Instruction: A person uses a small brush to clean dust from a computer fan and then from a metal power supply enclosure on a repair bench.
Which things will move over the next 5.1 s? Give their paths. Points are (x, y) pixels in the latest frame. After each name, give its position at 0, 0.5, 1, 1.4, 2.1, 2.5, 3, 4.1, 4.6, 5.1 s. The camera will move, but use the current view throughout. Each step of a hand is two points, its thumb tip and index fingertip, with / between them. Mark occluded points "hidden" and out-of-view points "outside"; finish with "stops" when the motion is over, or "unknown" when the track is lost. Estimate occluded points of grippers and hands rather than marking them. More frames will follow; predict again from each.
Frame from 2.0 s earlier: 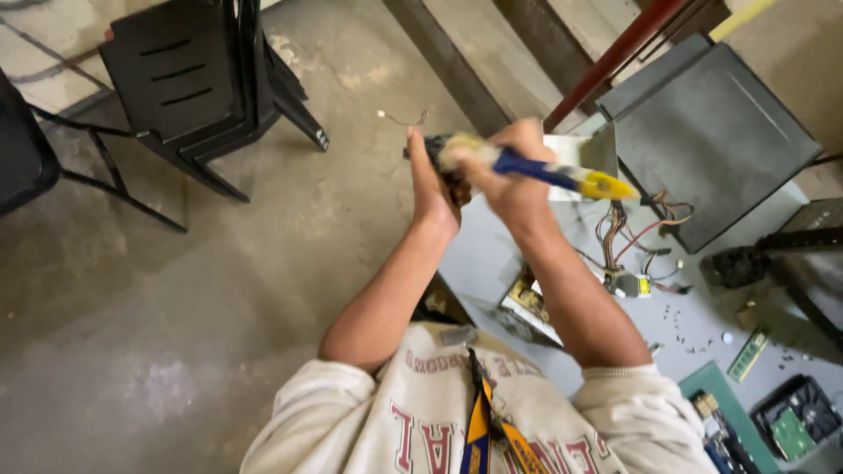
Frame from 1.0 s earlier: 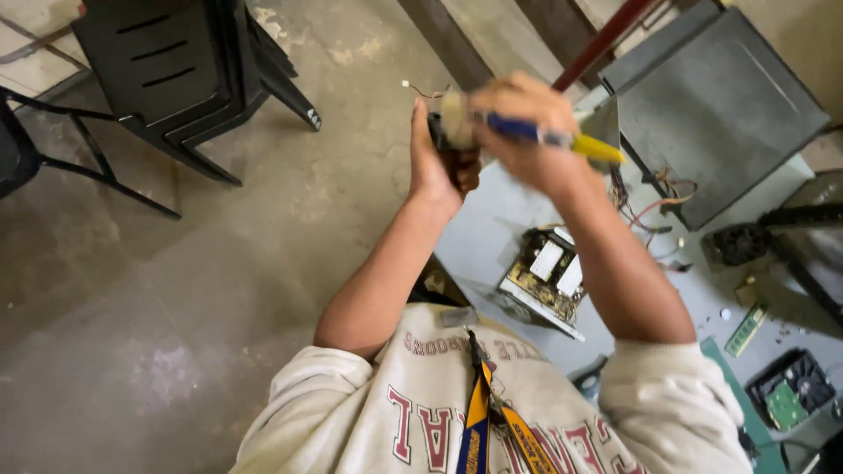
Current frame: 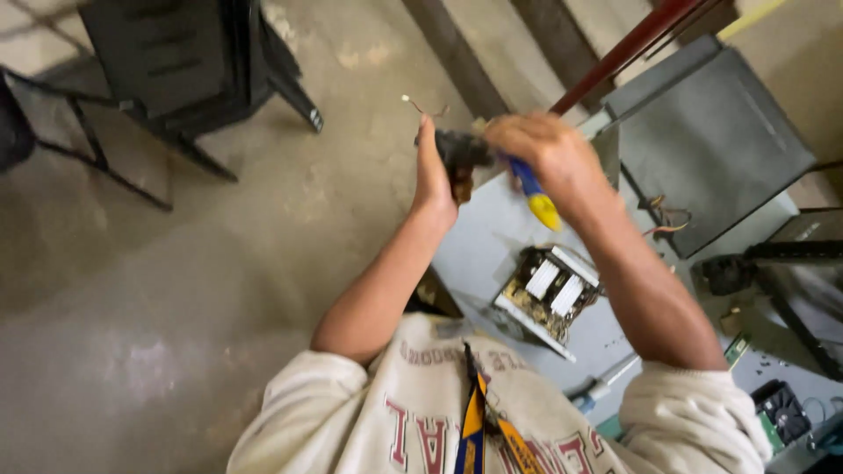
black computer fan: (457, 149) (439, 133) (435, 137) (434, 137) (435, 141) (421, 133) (415, 131) (431, 168) (441, 136) (445, 109)
blue and yellow paintbrush: (522, 174) (517, 184) (507, 177) (512, 204) (537, 151) (551, 137) (537, 140) (532, 112) (532, 102) (538, 182)
left hand: (425, 116)/(460, 153) (409, 91)/(448, 126) (401, 104)/(437, 128) (406, 105)/(439, 110) (416, 127)/(446, 130) (393, 114)/(425, 112) (373, 117)/(395, 115) (379, 120)/(451, 133) (343, 122)/(430, 128) (411, 113)/(441, 122)
right hand: (489, 153)/(487, 143) (486, 162)/(486, 162) (500, 165)/(490, 143) (477, 174)/(473, 156) (480, 143)/(486, 124) (499, 127)/(504, 109) (491, 131)/(498, 111) (489, 134)/(504, 169) (489, 116)/(502, 155) (479, 159)/(481, 147)

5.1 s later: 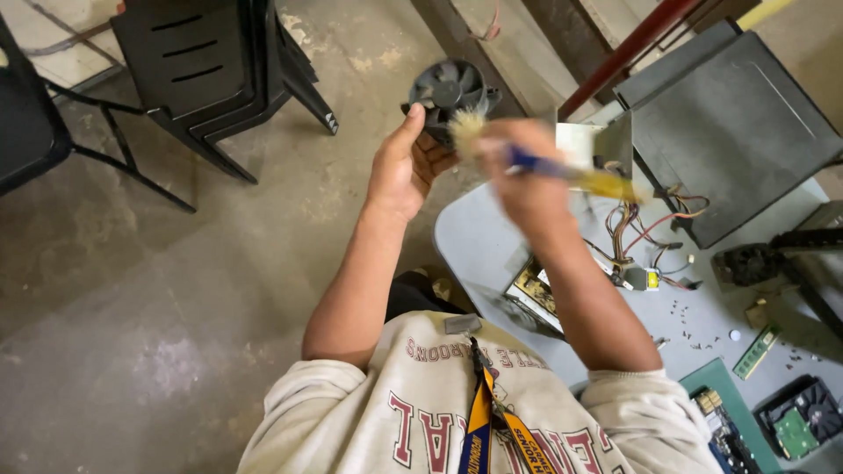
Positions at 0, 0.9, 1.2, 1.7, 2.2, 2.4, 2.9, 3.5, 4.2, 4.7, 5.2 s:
black computer fan: (449, 96) (441, 90) (460, 95) (468, 115) (468, 130) (469, 136) (481, 133) (471, 119) (473, 113) (471, 118) (468, 118)
blue and yellow paintbrush: (543, 165) (555, 163) (576, 170) (598, 165) (631, 171) (643, 169) (585, 130) (553, 141) (568, 152) (572, 144) (688, 117)
left hand: (416, 101)/(446, 109) (417, 96)/(439, 107) (438, 102)/(453, 111) (455, 128)/(464, 127) (443, 140)/(447, 115) (446, 141)/(454, 122) (474, 171)/(474, 131) (468, 149)/(461, 111) (469, 149)/(459, 110) (468, 147)/(458, 107) (451, 148)/(453, 101)
right hand: (484, 143)/(485, 132) (519, 135)/(521, 109) (535, 130)/(544, 115) (556, 124)/(557, 102) (566, 137)/(564, 120) (565, 146)/(555, 122) (504, 131)/(504, 118) (529, 150)/(521, 127) (526, 145)/(510, 129) (542, 141)/(526, 119) (602, 105)/(591, 95)

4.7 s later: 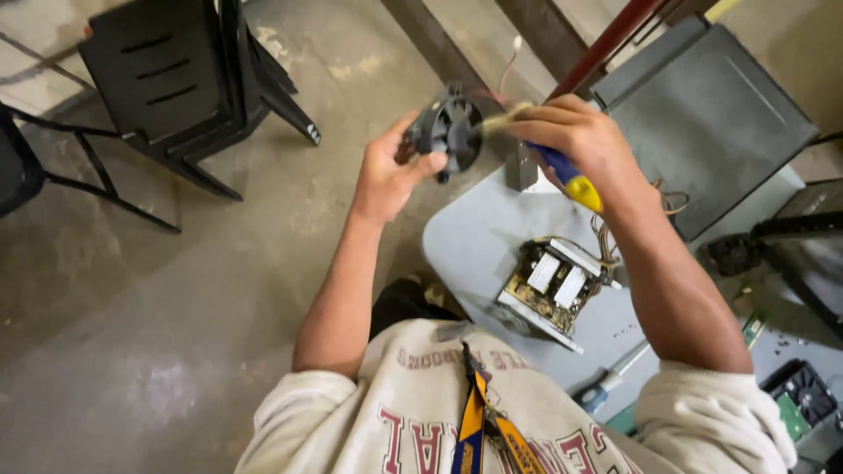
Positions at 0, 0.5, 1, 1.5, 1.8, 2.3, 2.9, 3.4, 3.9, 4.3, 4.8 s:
black computer fan: (450, 133) (446, 134) (456, 143) (464, 137) (461, 132) (460, 127) (470, 140) (487, 141) (482, 144) (488, 149) (493, 142)
blue and yellow paintbrush: (551, 158) (662, 128) (531, 213) (549, 182) (553, 143) (568, 115) (769, 181) (576, 190) (568, 185) (622, 152) (661, 178)
left hand: (449, 162)/(436, 122) (431, 166)/(430, 117) (452, 176)/(441, 132) (460, 167)/(449, 128) (460, 162)/(449, 126) (469, 165)/(453, 132) (461, 167)/(456, 131) (496, 183)/(482, 142) (488, 182)/(477, 145) (497, 194)/(483, 150) (492, 177)/(489, 144)
right hand: (521, 157)/(505, 134) (577, 120)/(566, 109) (479, 183)/(471, 180) (500, 158)/(502, 133) (509, 159)/(506, 144) (524, 118)/(529, 121) (689, 136)/(715, 121) (496, 174)/(502, 158) (486, 179)/(497, 166) (546, 128)/(543, 131) (558, 159)/(553, 136)

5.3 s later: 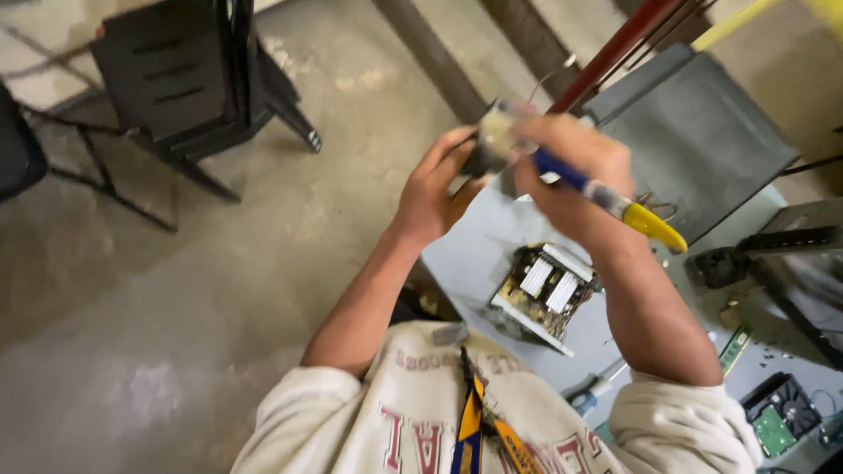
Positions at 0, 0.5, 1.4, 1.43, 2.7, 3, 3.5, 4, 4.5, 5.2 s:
black computer fan: (490, 140) (481, 141) (457, 154) (455, 154) (475, 146) (472, 148) (478, 149) (476, 146) (474, 160) (472, 140)
blue and yellow paintbrush: (577, 180) (627, 151) (497, 215) (498, 215) (564, 198) (579, 165) (574, 145) (582, 118) (645, 147) (576, 118)
left hand: (486, 175)/(480, 141) (475, 171)/(463, 134) (431, 142)/(443, 143) (435, 144)/(445, 143) (480, 192)/(456, 165) (473, 189)/(451, 162) (477, 181)/(462, 151) (472, 167)/(457, 141) (449, 162)/(451, 154) (468, 154)/(460, 134)
right hand: (517, 158)/(512, 137) (545, 127)/(547, 106) (484, 177)/(465, 167) (487, 178)/(469, 165) (490, 179)/(489, 177) (518, 139)/(515, 141) (499, 127)/(498, 140) (522, 93)/(512, 106) (567, 148)/(576, 110) (560, 117)/(555, 113)

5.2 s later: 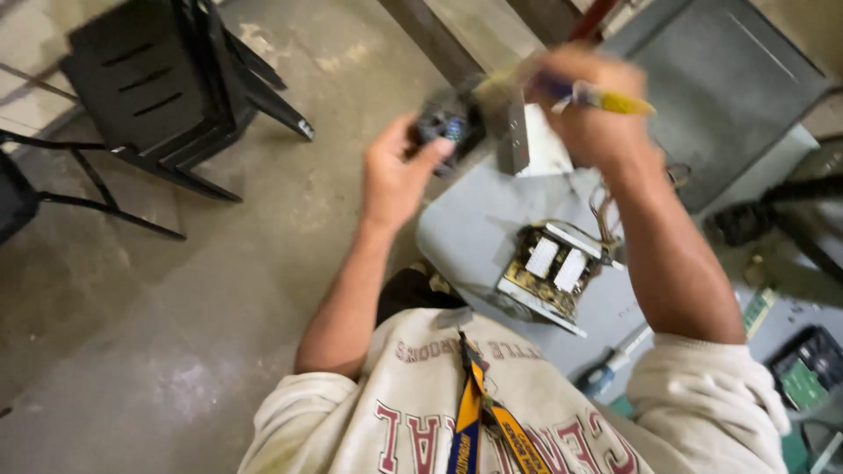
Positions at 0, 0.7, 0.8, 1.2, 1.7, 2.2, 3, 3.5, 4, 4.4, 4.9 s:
black computer fan: (449, 126) (453, 141) (433, 138) (422, 172) (539, 141) (692, 142) (748, 116) (782, 57) (658, 58) outside outside
blue and yellow paintbrush: (560, 90) (503, 207) (504, 201) (492, 193) (569, 325) outside (712, 400) (721, 316) (708, 208) (681, 155) (540, 160)
left hand: (445, 144)/(436, 121) (431, 156)/(420, 142) (402, 145)/(394, 139) (388, 171)/(384, 164) (513, 118)/(514, 110) (674, 119)/(661, 127) (697, 84)/(682, 99) (707, 16)/(687, 61) (578, 51)/(593, 77) (439, 11)/(477, 57) (357, 3)/(383, 52)
right hand: (542, 90)/(536, 86) (475, 193)/(471, 175) (484, 188)/(485, 175) (465, 177)/(462, 165) (541, 294)/(542, 281) (650, 443)/(651, 431) (715, 380)/(676, 370) (747, 301)/(683, 278) (681, 179)/(683, 165) (643, 118)/(636, 99) (492, 146)/(481, 156)

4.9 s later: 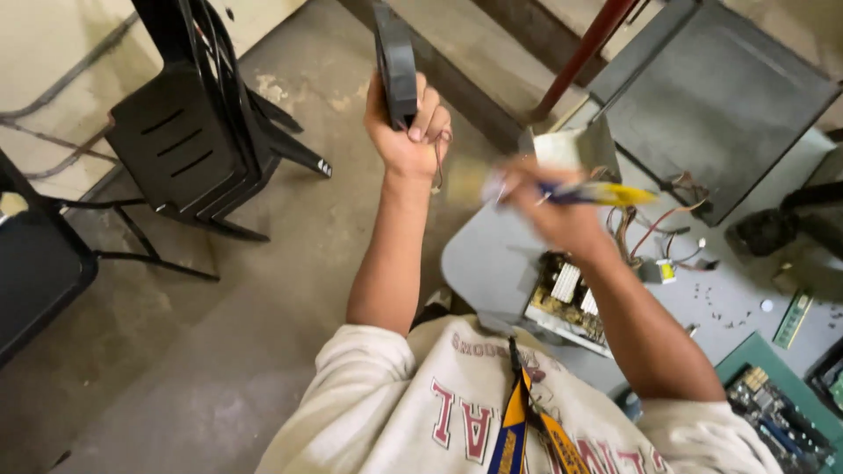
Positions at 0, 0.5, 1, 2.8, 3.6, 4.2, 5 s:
black computer fan: (395, 63) (413, 74) (442, 91) (699, 121) (689, 118) stops
blue and yellow paintbrush: (556, 192) (531, 191) (528, 194) (738, 381) (707, 318) (456, 170) (311, 144)
bent metal power supply cover: (569, 151) (569, 151) (569, 151) (569, 151) (532, 124) (379, 100) (289, 94)
left hand: (379, 70)/(405, 108) (421, 93)/(429, 86) (422, 89)/(462, 96) (673, 106)/(664, 99) (504, 122)/(472, 113) (337, 114)/(339, 94) (273, 128)/(252, 102)
right hand: (510, 183)/(501, 192) (486, 190)/(477, 195) (488, 184)/(476, 175) (718, 356)/(705, 342) (712, 313)/(696, 312) (456, 179)/(456, 169) (336, 163)/(337, 153)

